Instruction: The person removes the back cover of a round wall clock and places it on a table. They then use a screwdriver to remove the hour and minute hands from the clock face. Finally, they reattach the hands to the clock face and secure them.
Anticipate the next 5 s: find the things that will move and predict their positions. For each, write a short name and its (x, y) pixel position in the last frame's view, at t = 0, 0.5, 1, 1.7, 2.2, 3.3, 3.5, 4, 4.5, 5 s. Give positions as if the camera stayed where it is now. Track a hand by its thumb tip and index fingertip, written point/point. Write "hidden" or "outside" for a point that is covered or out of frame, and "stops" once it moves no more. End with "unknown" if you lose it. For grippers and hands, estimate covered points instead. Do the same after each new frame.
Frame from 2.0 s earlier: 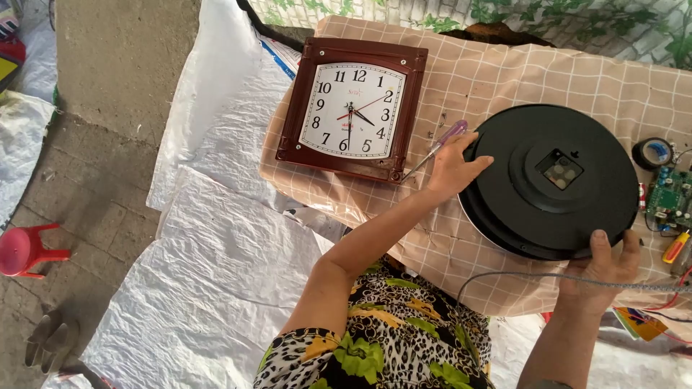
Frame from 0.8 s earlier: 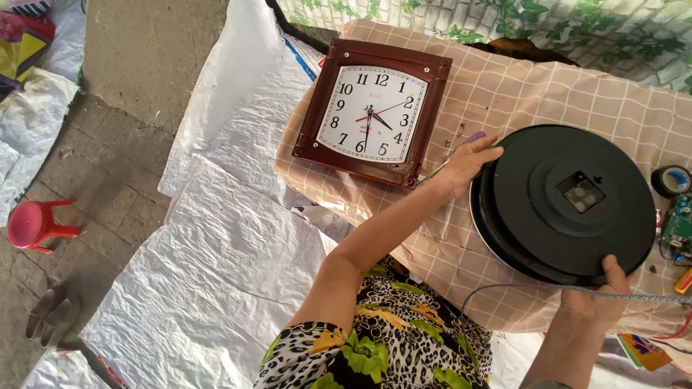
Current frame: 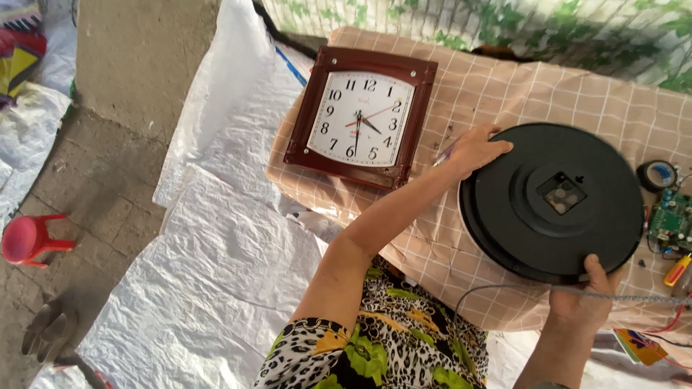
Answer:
round wall clock body with black back and white dial: (556, 200) (558, 204) (558, 207) (551, 204) (556, 208) (555, 211) (560, 212) (560, 211) (562, 212) (569, 208)
left hand: (509, 144)/(501, 129) (530, 150)/(515, 115) (509, 209)/(510, 165) (500, 158)/(497, 139) (498, 154)/(507, 134) (484, 147)/(495, 141) (487, 147)/(500, 143) (485, 148)/(495, 145) (489, 148)/(498, 148) (474, 167)/(490, 150)
right hand: (592, 255)/(628, 238) (606, 260)/(627, 236) (598, 262)/(618, 241) (604, 252)/(635, 233) (601, 249)/(612, 238) (596, 262)/(600, 256) (608, 262)/(614, 253) (608, 253)/(611, 250) (613, 258)/(615, 257) (630, 249)/(632, 236)

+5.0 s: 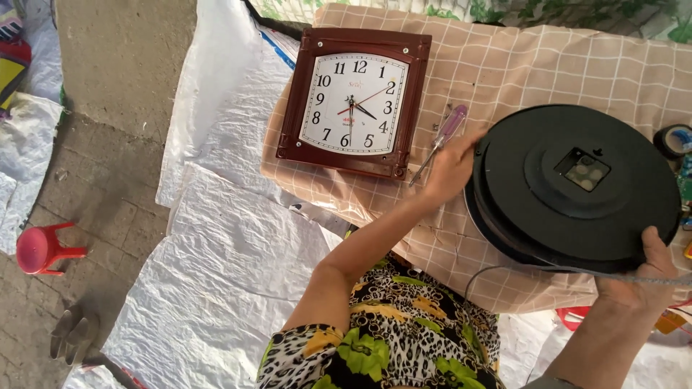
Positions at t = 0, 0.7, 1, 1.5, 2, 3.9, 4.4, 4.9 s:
round wall clock body with black back and white dial: (578, 185) (575, 200) (568, 198) (585, 190) (565, 200) (666, 176) (657, 185) (646, 195)
left hand: (474, 148)/(490, 128) (494, 244)/(510, 190) (492, 213)/(535, 206) (517, 180)/(546, 188) (509, 222)/(530, 222) (473, 161)/(478, 142) (461, 162)/(464, 143) (452, 161)/(460, 145)
right hand: (646, 225)/(648, 210) (613, 254)/(626, 229) (607, 249)/(617, 227) (639, 279)/(651, 269) (621, 238)/(619, 215) outside unknown

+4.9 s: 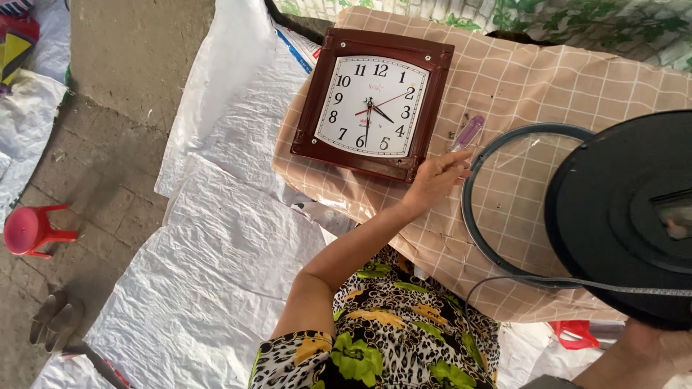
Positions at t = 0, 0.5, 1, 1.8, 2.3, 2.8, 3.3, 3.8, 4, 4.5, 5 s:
round wall clock body with black back and white dial: (646, 208) (636, 217) (641, 196) (559, 192) (539, 188) (514, 171) (465, 155) (392, 133) (385, 132) (383, 135) (376, 128)
left hand: (461, 165)/(469, 151) (509, 155)/(517, 152) (549, 123)/(568, 140) (486, 116)/(524, 130) (470, 179)/(477, 163) (431, 177)/(427, 152) (392, 173)/(382, 152) (339, 164)/(336, 138) (334, 162)/(328, 138) (335, 158)/(320, 145) (318, 152)/(302, 125)

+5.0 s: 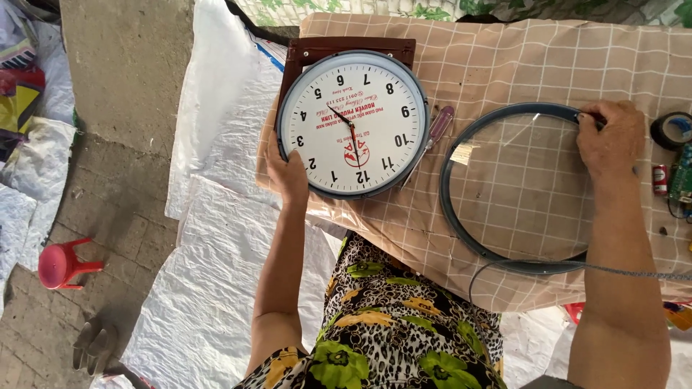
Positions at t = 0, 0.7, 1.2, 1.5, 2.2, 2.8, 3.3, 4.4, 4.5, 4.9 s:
round glass clock cover with blue-gray rim: (532, 188) (536, 190) (537, 191) (539, 190) (539, 190) (537, 191) (536, 189) (552, 168) (553, 166) (549, 176)
left hand: (292, 156)/(273, 133) (294, 155)/(277, 131) (295, 152)/(275, 134) (300, 153)/(281, 138) (418, 206)/(428, 194) (455, 215)/(456, 193) (441, 202)/(454, 183) (437, 185)/(446, 160) stops
right hand: (584, 117)/(584, 106) (601, 242)/(635, 229) (605, 249)/(613, 242) (659, 251)/(662, 235) (670, 236)/(669, 228) (664, 230)/(662, 218) (620, 221)/(632, 215) (645, 231)/(643, 211) (647, 231)/(644, 208) (639, 236)/(637, 227)

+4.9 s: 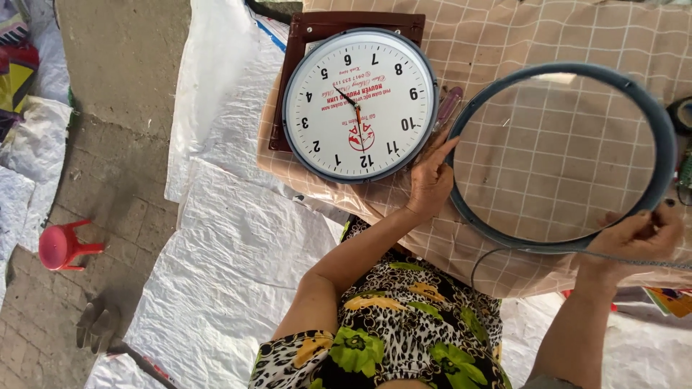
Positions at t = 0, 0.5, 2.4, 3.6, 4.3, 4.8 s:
round wall clock body with black back and white dial: (359, 105) (359, 105) (359, 105) (481, 129) (539, 162) (565, 167)
round glass clock cover with blue-gray rim: (560, 157) (540, 171) (529, 167) stops
left hand: (442, 164)/(457, 138) (440, 162)/(454, 141) (319, 163)/(300, 146) (387, 149)/(383, 118) (448, 160)/(444, 140) (472, 157)/(474, 117)
right hand: (650, 218)/(648, 209) (622, 223)/(631, 210) (446, 145)/(451, 127) (525, 195)/(538, 170) (588, 230)/(638, 225) (600, 244)/(642, 216)

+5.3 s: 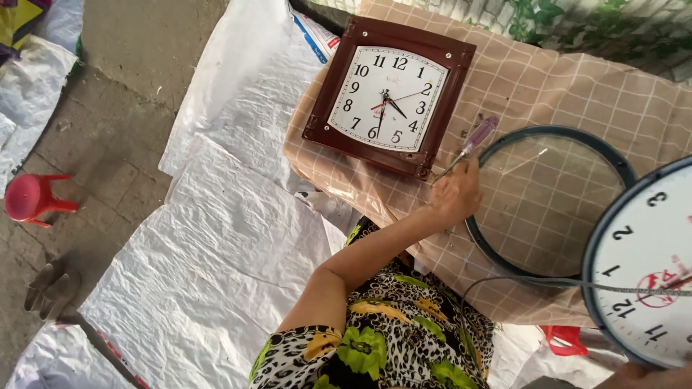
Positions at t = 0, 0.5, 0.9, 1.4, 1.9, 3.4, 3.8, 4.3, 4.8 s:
round wall clock body with black back and white dial: (662, 276) (637, 257) (644, 266) (648, 279) (665, 282) (563, 212) stops
round glass clock cover with blue-gray rim: (550, 205) (556, 209) (569, 211) (524, 172) (453, 101) (424, 64) (395, 73) (387, 86) (389, 86)
left hand: (479, 194)/(474, 167) (482, 194)/(485, 187) (511, 184)/(515, 180) (475, 148)/(480, 150) (380, 97)/(388, 92) (383, 33)/(388, 20) (335, 55)/(341, 49) (328, 85)/(331, 83) (331, 90)/(329, 87)
right hand: (630, 344)/(660, 339) (625, 335)/(673, 332) (634, 347)/(674, 341) (635, 347)/(665, 345) (640, 353)/(671, 362) (590, 283)/(631, 275) (602, 281)/(620, 274) (615, 269)/(623, 263) (507, 202)/(505, 190)

